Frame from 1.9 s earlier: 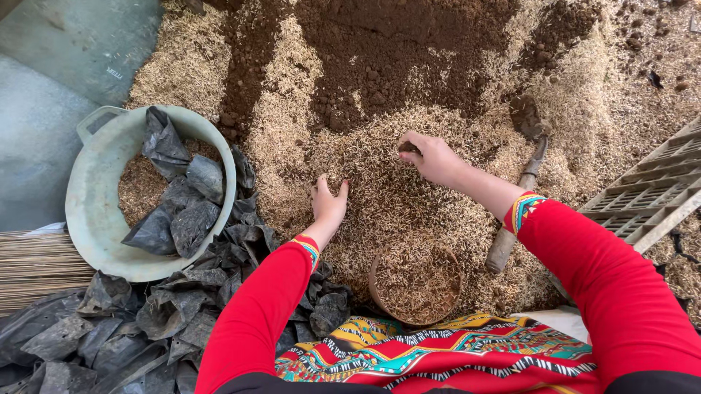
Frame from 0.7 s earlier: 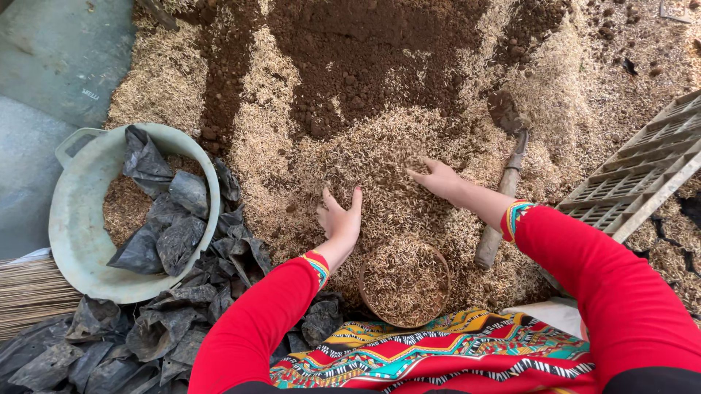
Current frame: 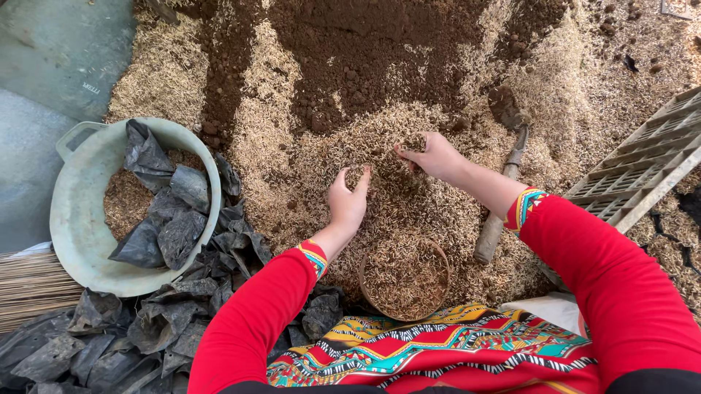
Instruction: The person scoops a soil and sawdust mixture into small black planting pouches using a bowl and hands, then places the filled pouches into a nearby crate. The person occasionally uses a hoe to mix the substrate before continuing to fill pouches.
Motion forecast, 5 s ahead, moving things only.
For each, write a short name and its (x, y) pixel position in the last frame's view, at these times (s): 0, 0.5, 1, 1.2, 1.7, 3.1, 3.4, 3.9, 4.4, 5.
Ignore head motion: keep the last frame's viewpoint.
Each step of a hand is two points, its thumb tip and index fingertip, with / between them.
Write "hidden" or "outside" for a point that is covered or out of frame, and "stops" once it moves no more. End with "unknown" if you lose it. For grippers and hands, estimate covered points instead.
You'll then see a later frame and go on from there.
left hand: (367, 172)/(350, 167) (356, 171)/(356, 174) (311, 171)/(301, 167) (324, 169)/(306, 164) (333, 165)/(313, 157) (411, 199)/(411, 180) (424, 205)/(425, 191) (414, 198)/(426, 192) (372, 172)/(363, 156) (375, 171)/(350, 186)
right hand: (401, 155)/(402, 162) (394, 171)/(405, 178) (457, 151)/(454, 134) (443, 155)/(444, 149) (402, 161)/(414, 165) (419, 202)/(417, 191) (439, 190)/(439, 181) (487, 191)/(475, 183) (475, 164)/(476, 143) (411, 167)/(417, 173)

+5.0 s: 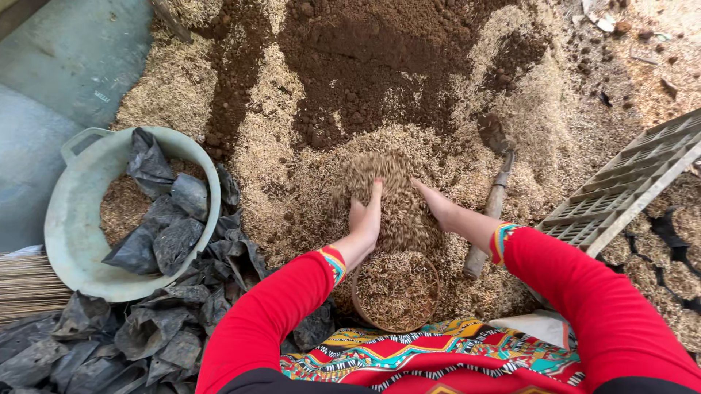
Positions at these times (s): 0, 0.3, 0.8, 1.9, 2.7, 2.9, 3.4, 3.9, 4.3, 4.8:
left hand: (377, 182)/(351, 196) (382, 166)/(351, 180) (319, 154)/(303, 162) (323, 200)/(297, 210) (345, 188)/(331, 209) (343, 183)/(338, 198) (315, 153)/(308, 154) (337, 140)/(323, 156) (353, 167)/(354, 168) (335, 197)/(327, 203)
right hand: (412, 180)/(417, 186) (421, 174)/(432, 171) (430, 126)/(435, 127) (443, 168)/(462, 156) (420, 177)/(426, 182) (415, 171)/(419, 179) (432, 132)/(440, 124) (396, 137)/(401, 142) (414, 164)/(402, 161) (430, 183)/(427, 186)

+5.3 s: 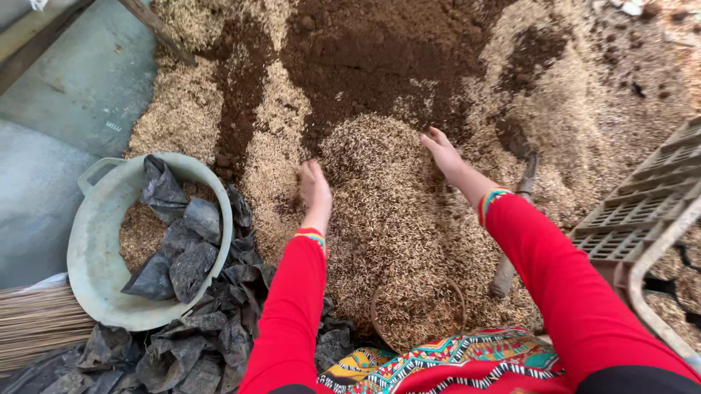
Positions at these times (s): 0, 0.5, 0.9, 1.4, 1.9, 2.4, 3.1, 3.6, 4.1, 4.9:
small black plastic planting pouch: hidden hidden hidden hidden hidden hidden (313, 332) (379, 276) (396, 277) (406, 311)
left hand: (314, 157)/(306, 159) (345, 150)/(330, 162) (375, 229)/(372, 210) (351, 273)/(371, 255) (298, 329)/(298, 318) (285, 323)/(284, 316) (285, 313)/(278, 292) (355, 314)/(352, 291) (372, 302)/(384, 290) (379, 307)/(390, 299)
right hand: (420, 136)/(427, 126) (364, 154)/(371, 152) (402, 218)/(386, 200) (422, 291)/(379, 299) (462, 262)/(444, 255) (466, 318)/(456, 310) (319, 387)/(317, 339) (414, 244)/(411, 231) (415, 250)/(412, 243) (410, 257)/(391, 228)

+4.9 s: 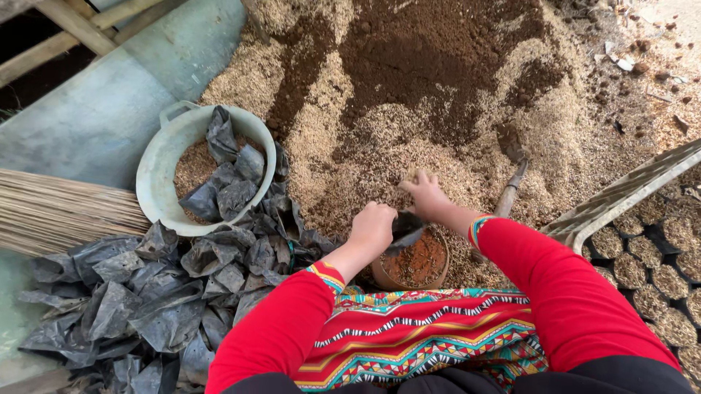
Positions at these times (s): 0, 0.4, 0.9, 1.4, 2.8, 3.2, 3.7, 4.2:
right hand: (411, 211)/(401, 187) (393, 193)/(393, 188) (420, 239)/(414, 235) (420, 211)/(435, 186) (402, 199)/(399, 191) (406, 167)/(417, 175) (407, 195)/(413, 180) (405, 205)/(401, 198)

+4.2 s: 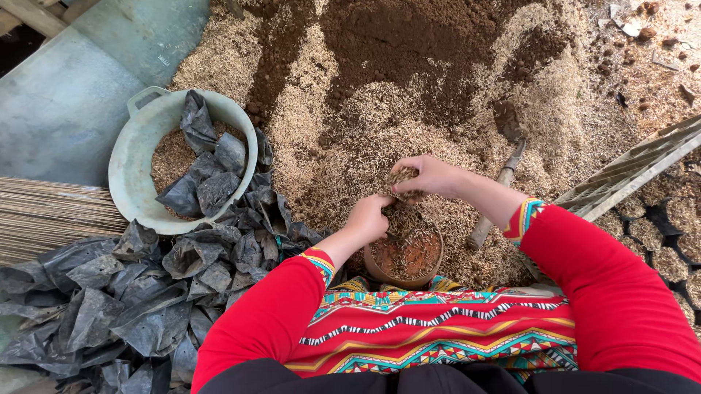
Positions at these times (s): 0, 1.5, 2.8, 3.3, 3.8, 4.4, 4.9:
small black plastic planting pouch: (402, 217) (397, 216) (395, 231) (393, 239) (388, 225) (392, 232) (396, 237)
left hand: (381, 221)/(393, 203) (376, 223)/(384, 205) (378, 234)/(379, 245) (387, 241)/(393, 257) (374, 225)/(367, 238) (375, 231)/(370, 241) (384, 236)/(388, 247)
right hand: (398, 194)/(393, 186) (397, 204)/(392, 195) (400, 220)/(386, 201) (393, 236)/(382, 231) (393, 195)/(385, 176) (395, 226)/(383, 215) (396, 230)/(385, 223)

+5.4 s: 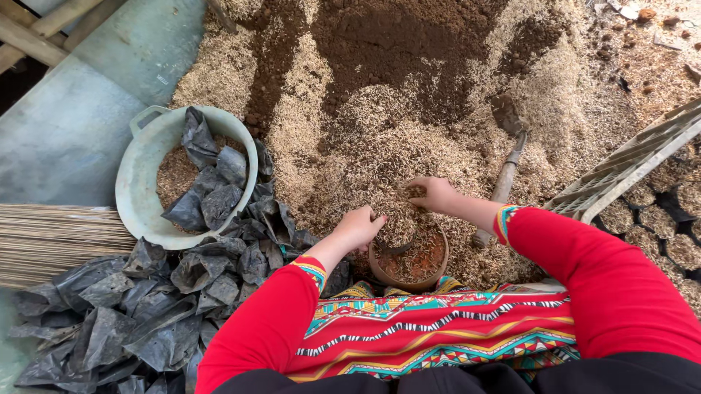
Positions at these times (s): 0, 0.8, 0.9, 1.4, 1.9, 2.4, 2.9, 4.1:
small black plastic planting pouch: (396, 230) (396, 239) (398, 239) (401, 240) (400, 242) (402, 239) (401, 251) (398, 238)
left hand: (384, 219)/(372, 223) (384, 221)/(378, 226) (383, 221)/(380, 226) (382, 230)/(380, 229) (385, 224)/(378, 227) (387, 246)/(378, 260) (386, 249)/(386, 262) (391, 222)/(381, 216)
right hand: (411, 203)/(409, 188) (402, 234)/(389, 228) (403, 239)/(392, 232) (403, 234)/(394, 227) (409, 237)/(394, 233) (419, 221)/(411, 213) (412, 250)/(394, 240) (403, 228)/(394, 223)

